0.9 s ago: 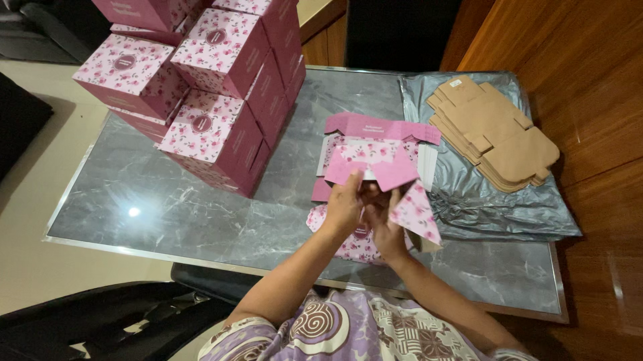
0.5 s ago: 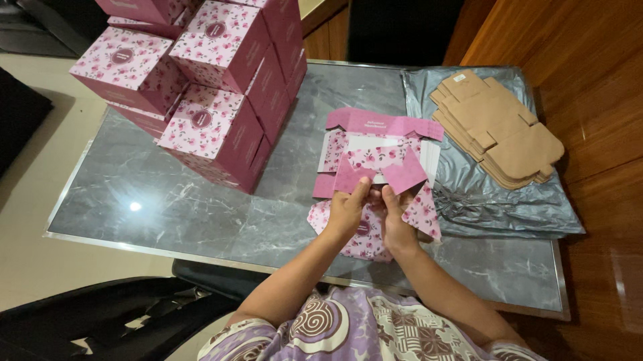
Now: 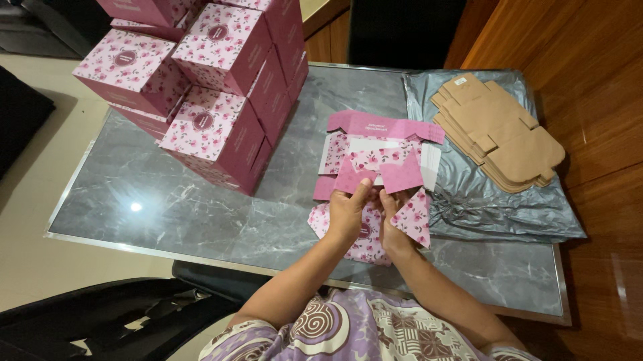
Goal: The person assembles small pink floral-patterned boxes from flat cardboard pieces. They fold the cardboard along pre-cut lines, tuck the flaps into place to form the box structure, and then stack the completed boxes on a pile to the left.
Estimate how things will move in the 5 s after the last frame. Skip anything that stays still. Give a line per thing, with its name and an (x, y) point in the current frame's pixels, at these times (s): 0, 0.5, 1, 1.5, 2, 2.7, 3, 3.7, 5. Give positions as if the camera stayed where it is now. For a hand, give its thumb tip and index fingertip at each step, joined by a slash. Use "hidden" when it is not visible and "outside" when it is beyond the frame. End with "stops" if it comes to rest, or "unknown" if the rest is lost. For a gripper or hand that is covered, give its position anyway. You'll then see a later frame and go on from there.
pink floral cardboard box: (383, 180) (382, 183) (380, 188) (379, 188) (377, 185) (376, 183) (374, 176) (373, 177) (371, 188)
left hand: (367, 181)/(371, 181) (366, 183)/(362, 180) (360, 182)/(360, 184) (361, 192)/(361, 197) (358, 188)/(357, 188) (370, 196)/(371, 197) (370, 198)/(372, 202) (330, 204)/(317, 171) (348, 189)/(341, 174)
right hand: (385, 192)/(389, 178) (384, 191)/(376, 186) (381, 200)/(395, 187) (379, 203)/(386, 188) (390, 200)/(394, 182) (383, 192)/(383, 188) (379, 188)/(381, 183) (401, 219)/(385, 202) (399, 198)/(418, 170)

